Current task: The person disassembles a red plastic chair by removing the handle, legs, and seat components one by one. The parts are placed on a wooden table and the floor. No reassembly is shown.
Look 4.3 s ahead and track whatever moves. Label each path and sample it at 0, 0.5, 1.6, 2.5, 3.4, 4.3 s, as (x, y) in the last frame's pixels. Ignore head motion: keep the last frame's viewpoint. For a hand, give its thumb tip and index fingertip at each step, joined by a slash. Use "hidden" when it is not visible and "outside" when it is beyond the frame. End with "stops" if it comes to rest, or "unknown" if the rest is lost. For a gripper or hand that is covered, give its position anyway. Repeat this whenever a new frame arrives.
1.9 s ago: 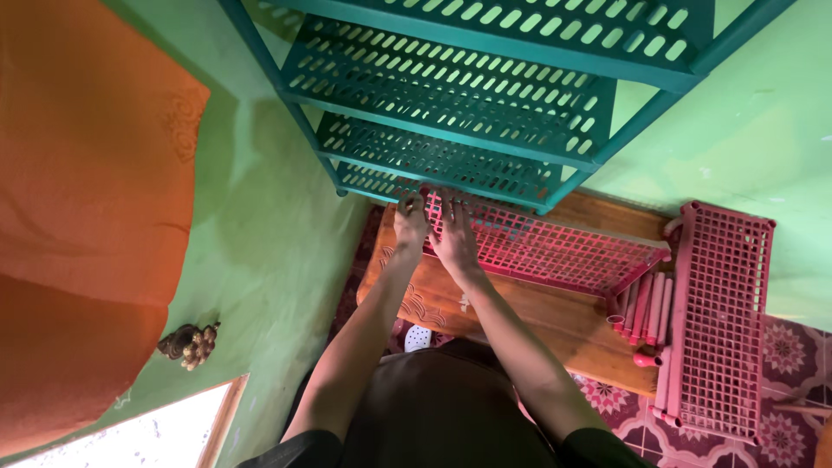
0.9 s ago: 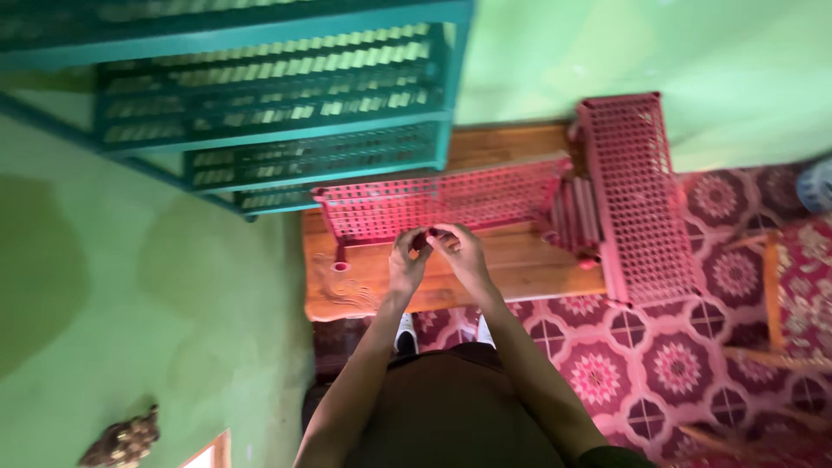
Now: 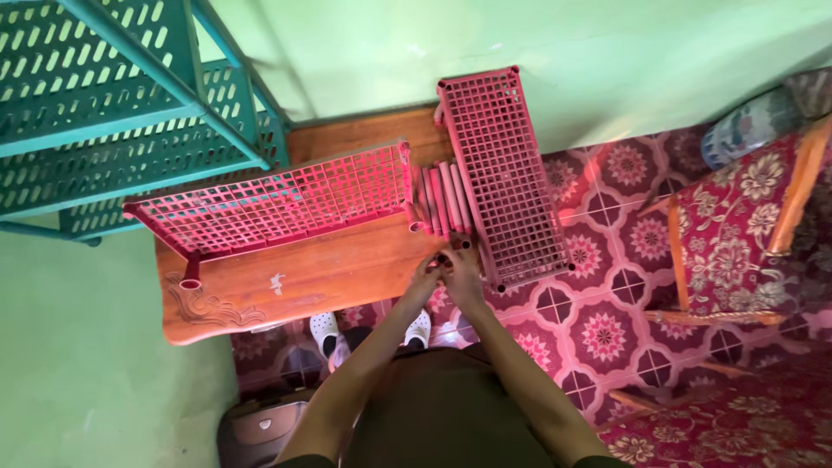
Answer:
short red plastic tube: (442, 260) (445, 251) (457, 234) stops
short red plastic tube: (413, 220) (413, 220) (419, 230) (419, 222) (423, 246) (440, 252)
left hand: (440, 268)/(438, 253) (445, 252)/(452, 244) (402, 258)/(403, 222) (406, 257)/(393, 217) (421, 255)/(415, 244) (445, 256)/(439, 239)
right hand: (442, 270)/(442, 249) (450, 267)/(452, 245) (407, 226)/(420, 205) (412, 215)/(417, 208) (423, 256)/(431, 239) (465, 272)/(465, 257)

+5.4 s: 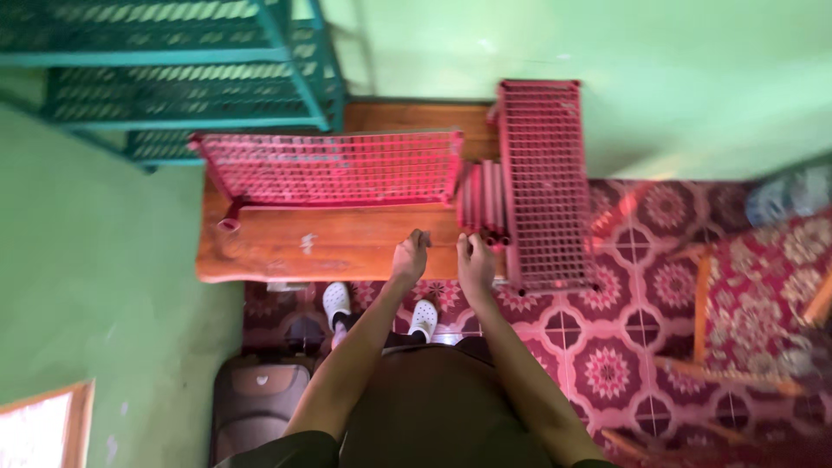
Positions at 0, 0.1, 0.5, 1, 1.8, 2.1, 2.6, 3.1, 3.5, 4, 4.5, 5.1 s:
red plastic grid panel: (331, 169) (331, 169) (331, 169) (331, 169) (341, 141) (339, 142) (336, 138) (312, 152) stops
short red plastic tube: (231, 217) (231, 217) (231, 217) (231, 217) (237, 187) (235, 190) (230, 194) (255, 203) (328, 208) (420, 247) (453, 261) (462, 251)
left hand: (428, 231)/(429, 238) (410, 227)/(409, 236) (294, 220)/(299, 222) (229, 184)/(203, 185) (234, 172)/(227, 167) (232, 173)/(227, 173) (227, 180)/(221, 176) (252, 207)/(245, 191) (323, 213)/(317, 197) (422, 245)/(415, 239) (455, 255)/(442, 250) (439, 245)/(436, 250)
right hand: (461, 236)/(466, 243) (438, 229)/(446, 239) (339, 225)/(332, 213) (263, 189)/(245, 167) (276, 193)/(252, 178) (272, 188)/(249, 177) (272, 189)/(255, 175) (251, 198)/(253, 192) (325, 209)/(327, 194) (420, 251)/(425, 237) (450, 264)/(456, 250) (453, 244)/(460, 247)

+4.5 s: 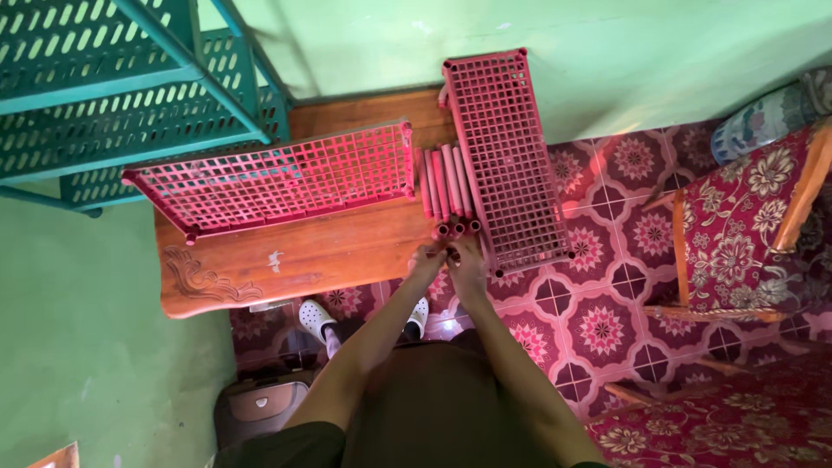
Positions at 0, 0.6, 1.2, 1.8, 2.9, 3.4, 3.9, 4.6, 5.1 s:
red plastic grid panel: (283, 181) (283, 181) (283, 181) (291, 177) (297, 241) (356, 254) (460, 278) (546, 163) (539, 162)
short red plastic tube: (449, 254) (456, 242) stops
left hand: (450, 248)/(435, 244) (432, 241)/(429, 246) (306, 179)/(313, 188) (284, 158)/(276, 179) (311, 272)/(309, 272) (353, 287)/(340, 269) (419, 272)/(411, 256) (494, 196)/(480, 183) (495, 196)/(479, 185)
right hand: (447, 258)/(450, 243) (446, 239)/(454, 240) (343, 160)/(356, 127) (339, 170)/(347, 152) (415, 234)/(454, 214) (456, 287)/(505, 268) (524, 278)/(522, 274) (565, 173)/(575, 152) (557, 180)/(564, 160)

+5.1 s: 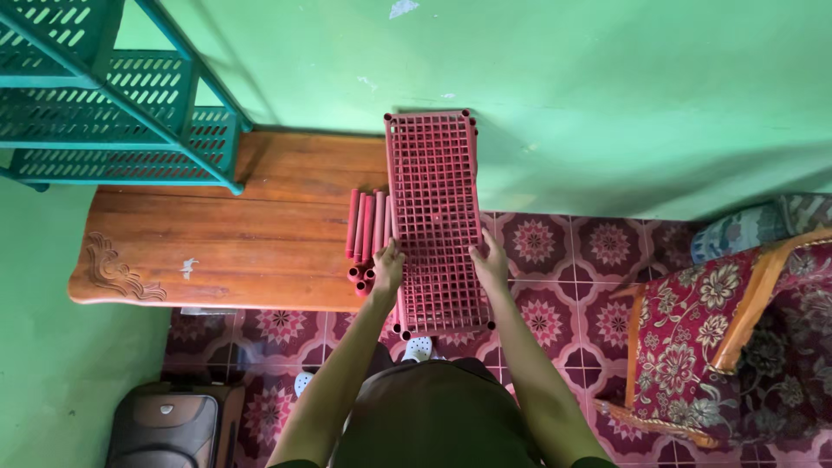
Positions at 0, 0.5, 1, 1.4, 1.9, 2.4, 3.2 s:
red plastic grid panel: (438, 224) (437, 222) (437, 226) (427, 209) (287, 216) (169, 274) (172, 241)
left hand: (403, 247)/(394, 233) (390, 251)/(390, 243) (398, 251)/(404, 255) (384, 252)/(388, 248) (309, 278)/(313, 278) (162, 318)/(168, 287) (173, 276)/(184, 274)
right hand: (468, 244)/(482, 226) (478, 251)/(491, 242) (479, 253)/(489, 244) (480, 252)/(489, 243) (366, 253)/(363, 234) (194, 303)/(167, 294) (220, 269)/(216, 266)

